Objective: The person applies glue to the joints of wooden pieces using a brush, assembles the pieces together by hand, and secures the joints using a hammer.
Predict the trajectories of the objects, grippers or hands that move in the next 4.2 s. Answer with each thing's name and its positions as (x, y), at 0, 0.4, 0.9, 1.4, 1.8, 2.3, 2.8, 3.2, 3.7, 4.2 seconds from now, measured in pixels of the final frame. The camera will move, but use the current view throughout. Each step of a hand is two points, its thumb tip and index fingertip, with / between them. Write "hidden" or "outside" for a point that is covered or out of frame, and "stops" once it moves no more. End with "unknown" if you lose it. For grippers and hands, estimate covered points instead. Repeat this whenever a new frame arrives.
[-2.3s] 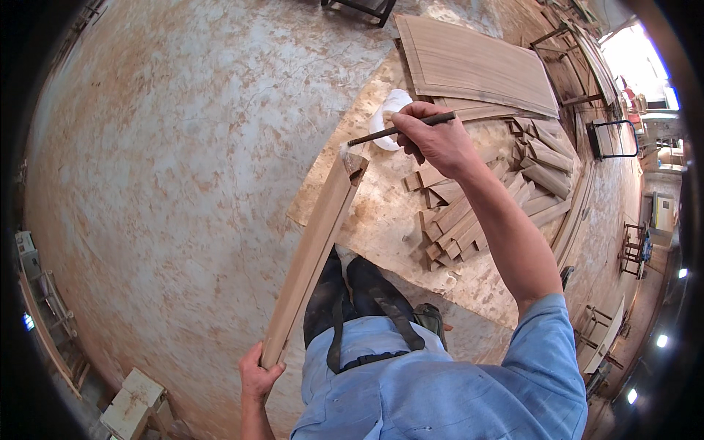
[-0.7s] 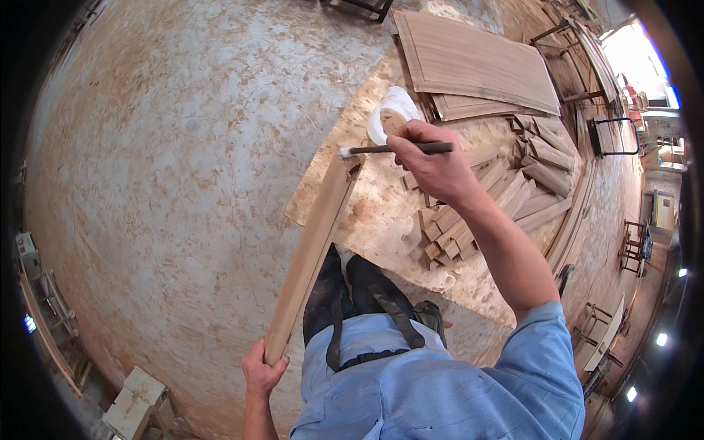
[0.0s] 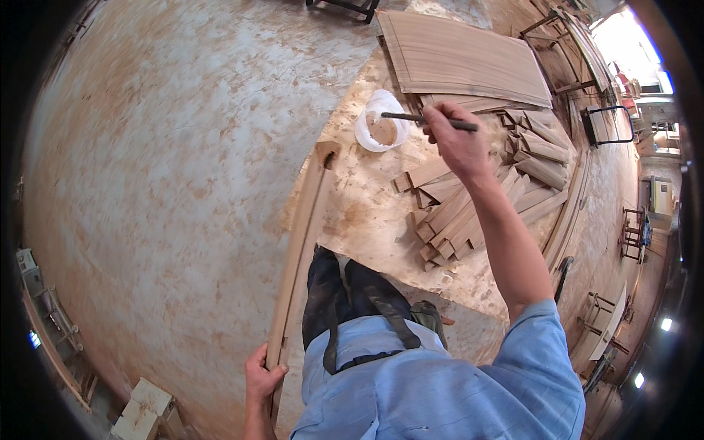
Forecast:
long grooved wooden rail: (289, 280) (261, 276) (256, 245) (260, 235) (266, 239) (262, 246) (254, 247) (253, 246) (185, 317) (158, 268)
black-handled glue brush: (422, 119) (405, 135) (440, 115) (335, 223) (312, 254) (316, 255) (312, 268) (305, 268) (454, 129) (401, 141)
left hand: (284, 366)/(279, 348) (270, 337)/(272, 322) (269, 303)/(264, 280) (278, 297)/(263, 265) (284, 299)/(268, 272) (277, 304)/(265, 272) (269, 304)/(260, 275) (267, 298)/(256, 274) (151, 290)/(160, 267) (140, 277)/(147, 254)
right hand: (425, 111)/(421, 119) (407, 133)/(405, 133) (454, 107)/(452, 113) (340, 212)/(344, 220) (305, 268)/(318, 254) (306, 262)/(313, 260) (299, 274)/(306, 269) (293, 275)/(302, 269) (455, 121)/(448, 126) (400, 139)/(399, 137)

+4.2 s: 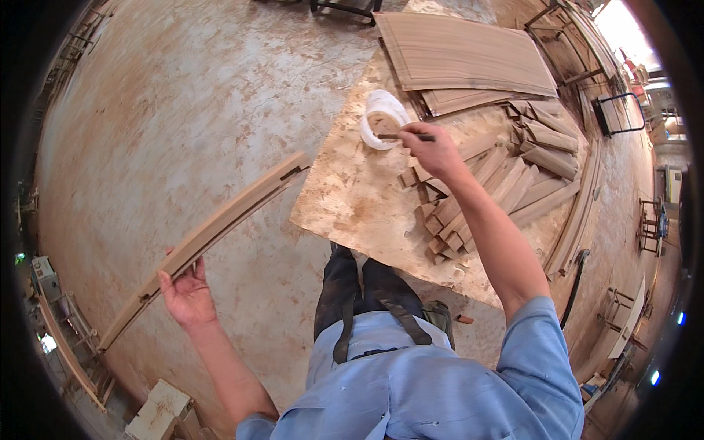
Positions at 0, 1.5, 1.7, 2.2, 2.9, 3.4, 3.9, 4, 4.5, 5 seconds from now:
long grooved wooden rail: (176, 264) (201, 277) (196, 280) (200, 273) (211, 271) (223, 267) stops
black-handled glue brush: (405, 136) (375, 195) (363, 198) (376, 190) (386, 191) (401, 171) (397, 188) (386, 199) (374, 214) (384, 203)
left hand: (159, 272)/(166, 252) (199, 273)/(202, 257) (197, 282)/(195, 260) (188, 276)/(197, 257) (194, 278)/(204, 268) (194, 279)/(208, 270) stops
right hand: (403, 134)/(402, 132) (361, 197)/(362, 193) (350, 204)/(352, 200) (379, 192)/(372, 189) (398, 194)/(390, 192) (423, 154)/(407, 166) (407, 181)/(396, 186) (393, 203)/(385, 203) (383, 215)/(374, 217) (397, 194)/(384, 201)

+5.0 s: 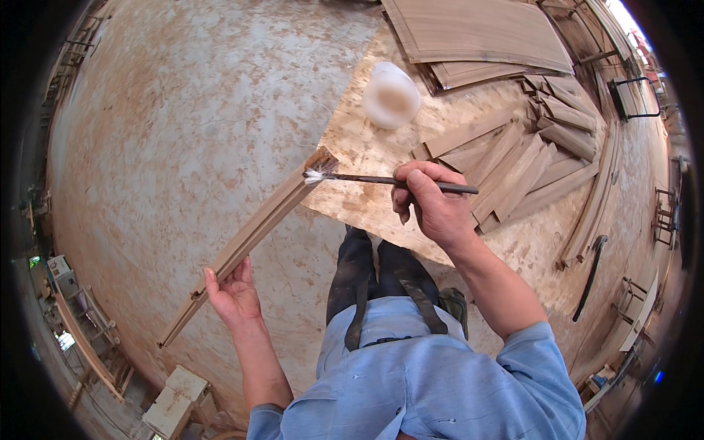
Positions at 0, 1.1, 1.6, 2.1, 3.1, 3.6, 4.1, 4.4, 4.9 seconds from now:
long grooved wooden rail: (229, 256) (212, 239) (159, 256) (259, 313) (340, 313) (341, 307) (350, 315) stops
black-handled glue brush: (393, 181) (449, 104) (423, 102) stops
left hand: (204, 269)/(218, 258) (178, 257)/(191, 246) (133, 251)/(137, 236) (277, 323)/(276, 323) (353, 324)/(348, 323) (355, 321)/(347, 322) (348, 358)/(344, 354) (328, 350)/(317, 342) (497, 228)/(502, 209)
right hand: (405, 171)/(391, 179) (443, 92)/(437, 106) (467, 123)/(456, 127) (459, 297)/(453, 292) (425, 340)/(428, 322) (424, 339)/(424, 323) (444, 348)/(444, 344) (484, 331)/(485, 331) (515, 310)/(513, 309)

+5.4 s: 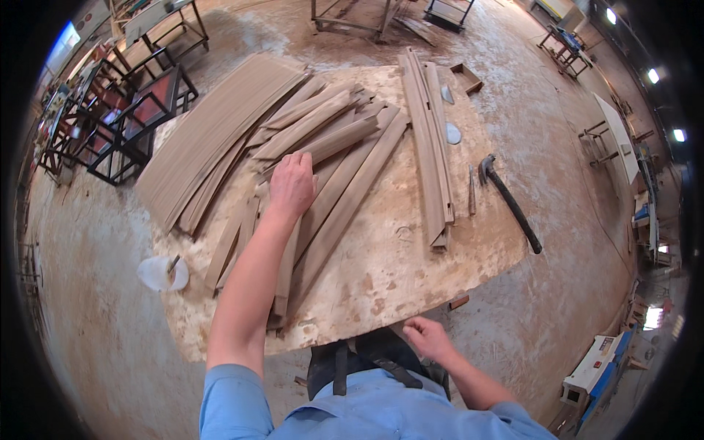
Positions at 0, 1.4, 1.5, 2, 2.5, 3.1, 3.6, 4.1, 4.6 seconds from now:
black-handled glue brush: (173, 266) (175, 265) (167, 267) (174, 265) (164, 266) (159, 269) (160, 268) (166, 289) (175, 284)
short wooden piece with tenons: (326, 145) (193, 338) (190, 338) (178, 346) (179, 343) (178, 345) (173, 348) stops
left hand: (313, 178)/(305, 161) (209, 368)/(194, 361) (205, 367)/(189, 360) (188, 363)/(168, 351) (189, 361)/(169, 348) (188, 364)/(167, 348) (183, 365)/(162, 351) stops
right hand: (406, 328)/(406, 325) (174, 266)/(178, 264) (168, 267)/(170, 266) (174, 241)/(182, 250) (165, 234)/(173, 247) (159, 245)/(168, 252) (164, 246)/(169, 254) (174, 274)/(176, 279) (182, 271)/(186, 276)

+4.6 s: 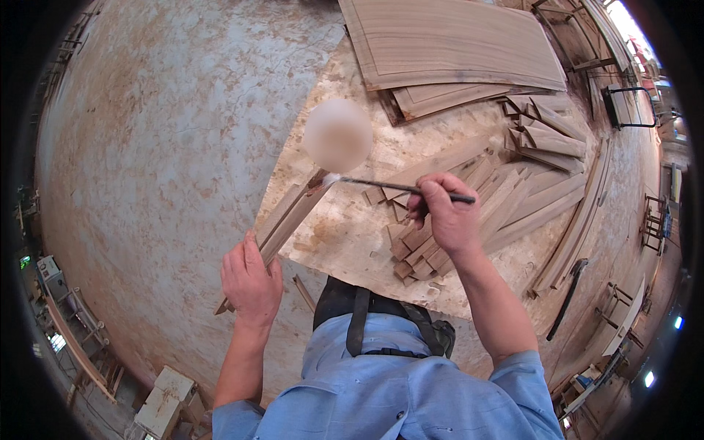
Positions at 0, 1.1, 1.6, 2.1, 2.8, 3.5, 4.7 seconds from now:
black-handled glue brush: (401, 188) (398, 205) (399, 143) (412, 159) (385, 228) (414, 218) (412, 146)
short wooden piece with tenons: (274, 234) (275, 241) (275, 239) (267, 245) (268, 244) (277, 254) (199, 238)
left hand: (269, 260)/(249, 231) (269, 260)/(257, 241) (271, 272)/(254, 251) (264, 270)/(246, 236) (266, 264)/(246, 237) (273, 270)/(255, 242) (213, 245)/(206, 231)
right hand: (423, 180)/(414, 186) (411, 224)/(414, 215) (395, 143)/(396, 144) (430, 160)/(419, 158) (400, 243)/(398, 235) (422, 230)/(421, 224) (407, 148)/(402, 142)

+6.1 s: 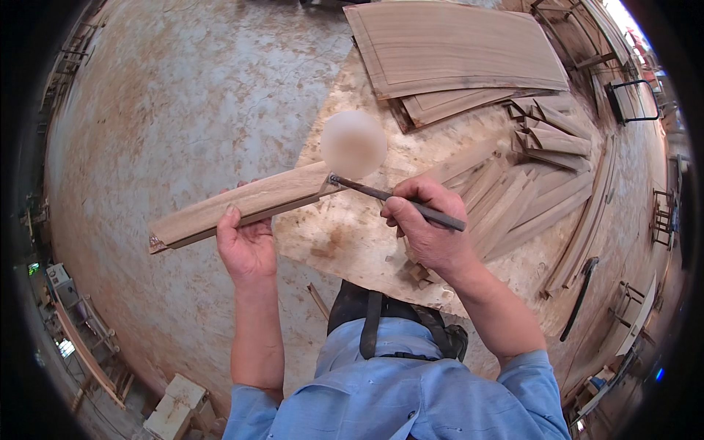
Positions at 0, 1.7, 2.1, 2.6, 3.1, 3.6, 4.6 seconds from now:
black-handled glue brush: (394, 200) (420, 186) (438, 181) (434, 182) (388, 193) (391, 197) (402, 170)
short wooden piece with tenons: (244, 206) (264, 212) (262, 213) (263, 208) (271, 196) (270, 202) (210, 230)
left hand: (230, 209)/(228, 189) (236, 206)/(243, 201) (232, 207)/(238, 203) (227, 207)/(239, 203) (230, 204)/(257, 195) (234, 207)/(256, 200) (188, 225)/(198, 215)
right hand: (392, 199)/(392, 201) (437, 170)/(431, 183) (447, 166)/(442, 176) (448, 169)/(441, 180) (418, 191)/(407, 190) (399, 216)/(398, 207) (394, 172)/(391, 160)

